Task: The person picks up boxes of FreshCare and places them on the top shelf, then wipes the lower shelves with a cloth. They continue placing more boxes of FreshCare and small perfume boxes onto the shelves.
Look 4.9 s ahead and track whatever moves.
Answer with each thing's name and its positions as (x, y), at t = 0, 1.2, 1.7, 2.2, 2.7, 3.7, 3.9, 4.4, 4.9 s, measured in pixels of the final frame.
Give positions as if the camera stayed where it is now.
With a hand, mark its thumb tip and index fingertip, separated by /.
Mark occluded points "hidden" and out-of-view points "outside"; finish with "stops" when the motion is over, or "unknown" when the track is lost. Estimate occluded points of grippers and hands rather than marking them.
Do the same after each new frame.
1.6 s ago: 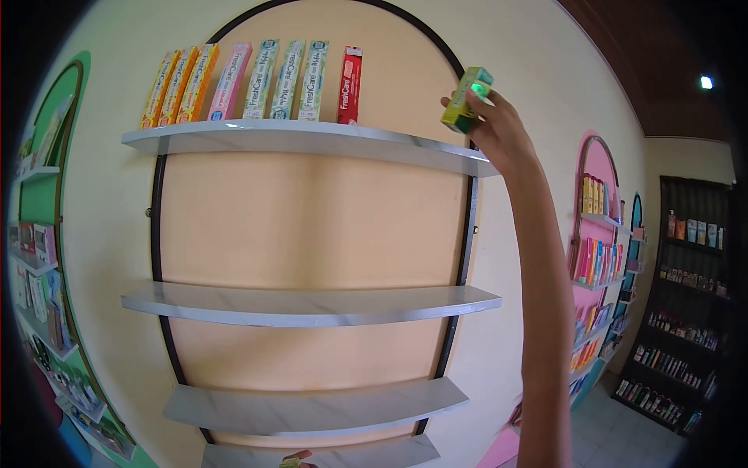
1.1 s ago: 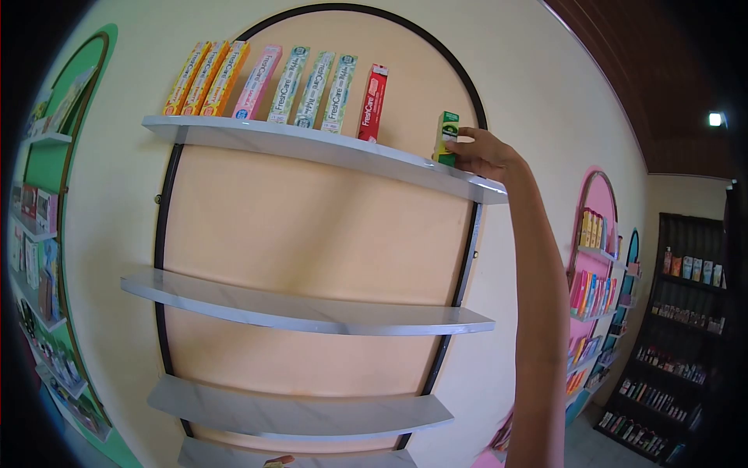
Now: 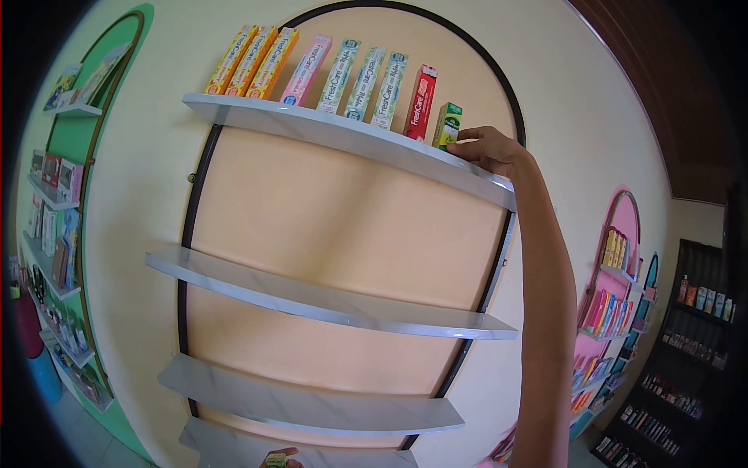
light green small box: (276, 461) (270, 462) (286, 464) (304, 466) (317, 450) (314, 461) (327, 467) outside (364, 444)
right hand: (449, 148)/(452, 141) (462, 144)/(467, 135) unknown

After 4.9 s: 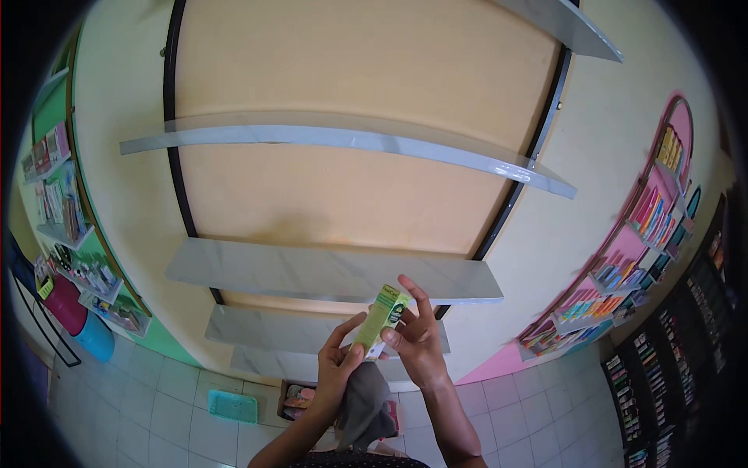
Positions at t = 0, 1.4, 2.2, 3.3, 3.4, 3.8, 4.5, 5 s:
light green small box: (381, 321) outside outside hidden hidden hidden hidden hidden
gray cloth: (365, 405) hidden hidden (353, 405) (362, 421) (406, 453) (425, 463) (402, 336)
left hand: (361, 347)/(363, 320) (345, 348)/(350, 320) (341, 345)/(347, 319) (352, 364)/(348, 350) (369, 378)/(368, 364) (408, 429)/(404, 414) (418, 466)/(416, 448) (389, 333)/(386, 319)
right hand: (381, 338)/(400, 285) outside outside (356, 415)/(360, 400) (374, 422)/(376, 411) (440, 435)/(433, 439) (455, 445)/(453, 432) (450, 327)/(451, 320)

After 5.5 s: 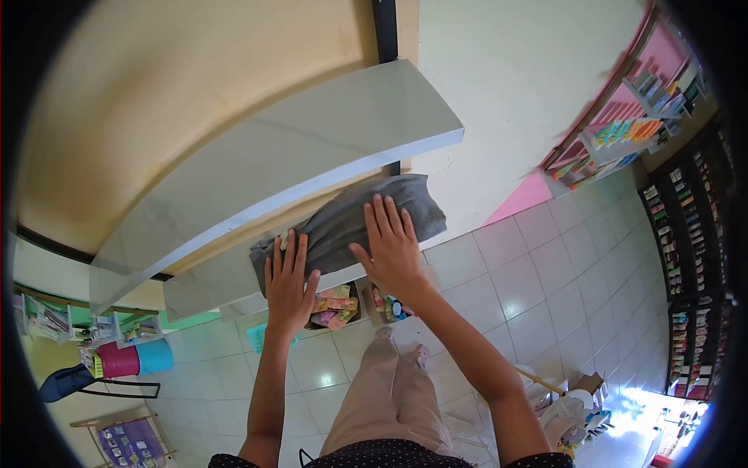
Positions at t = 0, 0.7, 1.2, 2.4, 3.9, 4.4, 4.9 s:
gray cloth: (347, 228) (323, 231) stops
pink-topped patterned box: hidden hidden hidden (372, 304) (404, 311) (404, 279) (400, 280)
pink and orange patterned box: hidden (413, 308) (413, 308) (417, 311) (414, 322) (419, 291) (421, 293)
left hand: (316, 271)/(303, 237) (399, 336)/(400, 313) (379, 309)/(379, 297) (384, 302)/(384, 295) (419, 310)/(415, 308) (409, 283)/(408, 271) (409, 316)/(415, 305)
right hand: (350, 246)/(368, 205) (413, 377)/(416, 369) (419, 334)/(421, 330) (416, 315)/(420, 309) (418, 318)/(419, 313) (420, 295)/(424, 290) (416, 309)/(421, 308)

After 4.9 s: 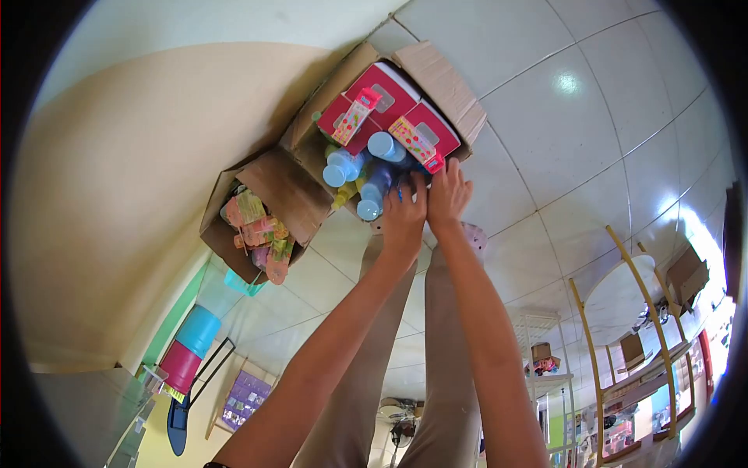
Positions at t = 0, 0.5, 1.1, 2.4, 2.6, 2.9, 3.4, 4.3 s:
blue-topped carton: (403, 191) (411, 229) hidden hidden hidden hidden hidden hidden
left hand: (410, 205)/(417, 175) (422, 246)/(407, 187) unknown
right hand: (425, 175)/(438, 168) (472, 248)/(489, 233) unknown

